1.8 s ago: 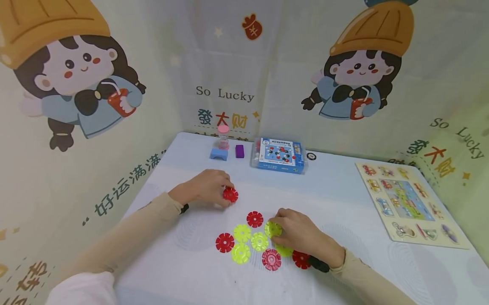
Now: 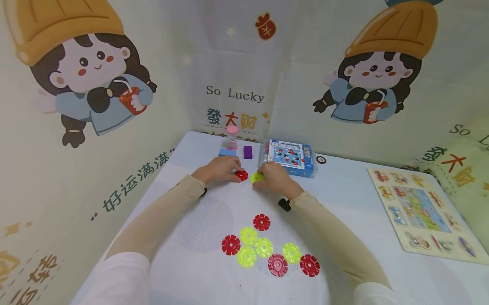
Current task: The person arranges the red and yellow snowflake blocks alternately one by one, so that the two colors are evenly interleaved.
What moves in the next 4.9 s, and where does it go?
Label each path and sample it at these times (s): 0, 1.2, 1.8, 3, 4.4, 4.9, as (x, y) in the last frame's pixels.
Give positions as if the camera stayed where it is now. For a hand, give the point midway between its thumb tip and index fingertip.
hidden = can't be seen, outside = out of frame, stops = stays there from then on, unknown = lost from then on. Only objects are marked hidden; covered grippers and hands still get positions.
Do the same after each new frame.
red snowflake block: (261, 223) (264, 221) (266, 226) (269, 180) stops
yellow snowflake block: (248, 236) (248, 236) (248, 236) (248, 236) (255, 235) (288, 183)
left hand: (241, 178) (256, 181) (256, 181) (256, 181) (271, 184) (270, 184)
right hand: (254, 182) (258, 228) (259, 234) (266, 187) (250, 240) (285, 186)

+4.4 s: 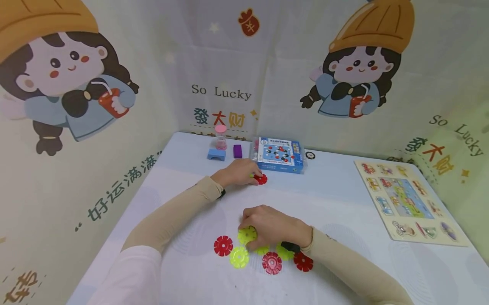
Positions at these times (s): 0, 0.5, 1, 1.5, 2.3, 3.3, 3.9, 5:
yellow snowflake block: (247, 235) (278, 180) (276, 181) (277, 182) (277, 181) (277, 181) (278, 181) hidden
red snowflake block: (223, 246) (223, 246) (223, 246) (223, 246) (224, 248) (290, 188) (291, 182) (292, 184)
left hand: (261, 182) (261, 182) (263, 182) (280, 185) (279, 186) (278, 186) (281, 186) (295, 188)
right hand: (242, 240) (275, 183) (271, 187) (226, 246) (220, 254) (285, 192) (288, 188) (236, 266)

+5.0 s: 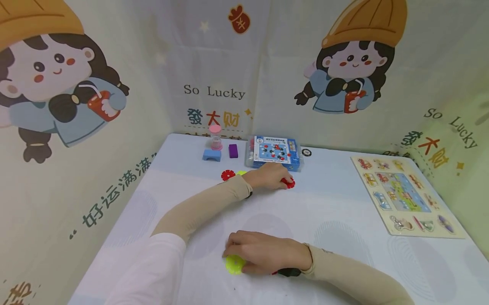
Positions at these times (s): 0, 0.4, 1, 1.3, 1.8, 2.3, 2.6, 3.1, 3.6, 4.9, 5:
yellow snowflake block: (235, 263) (235, 263) (235, 263) (235, 267) (239, 268) (297, 189) (302, 184) stops
left hand: (292, 187) (291, 187) (291, 187) (291, 187) (291, 187) (292, 188) (292, 187) (299, 187) (304, 190) stops
right hand: (233, 268) (234, 269) (233, 270) (232, 275) (237, 275) (295, 194) (302, 188) (269, 234) (258, 264) (272, 270) (274, 269)

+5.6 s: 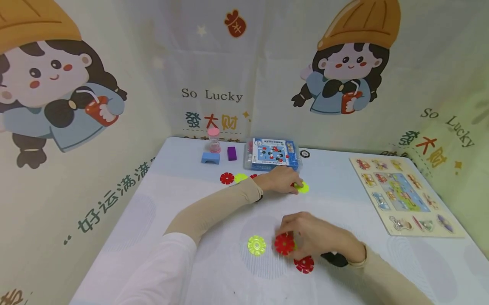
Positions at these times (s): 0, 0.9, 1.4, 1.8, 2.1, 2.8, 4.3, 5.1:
red snowflake block: (284, 244) (316, 189) stops
yellow snowflake block: (257, 246) (257, 246) (255, 246) (258, 245) (259, 250) (265, 254) (335, 191) (335, 191)
red snowflake block: (304, 263) (304, 263) hidden hidden hidden hidden (304, 257) (314, 242)
left hand: (302, 192) (305, 189) (319, 194) (319, 193) (319, 193) (318, 192) (333, 194) (333, 193)
right hand: (281, 249) (312, 198) (253, 254) (254, 251) (255, 258) (263, 261) (301, 265) (311, 246)

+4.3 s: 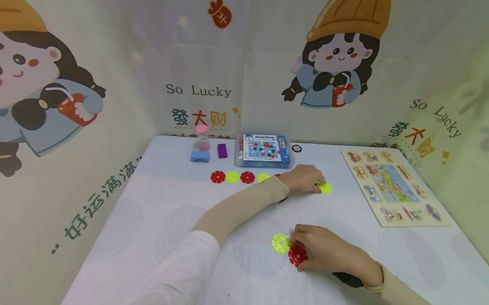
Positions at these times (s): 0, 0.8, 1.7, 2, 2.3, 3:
red snowflake block: (298, 255) (308, 239) (336, 187) (340, 189) stops
left hand: (326, 189) (326, 188) (328, 188) (340, 192) stops
right hand: (295, 264) (305, 245) (326, 205) (286, 251) (278, 249) (281, 256)

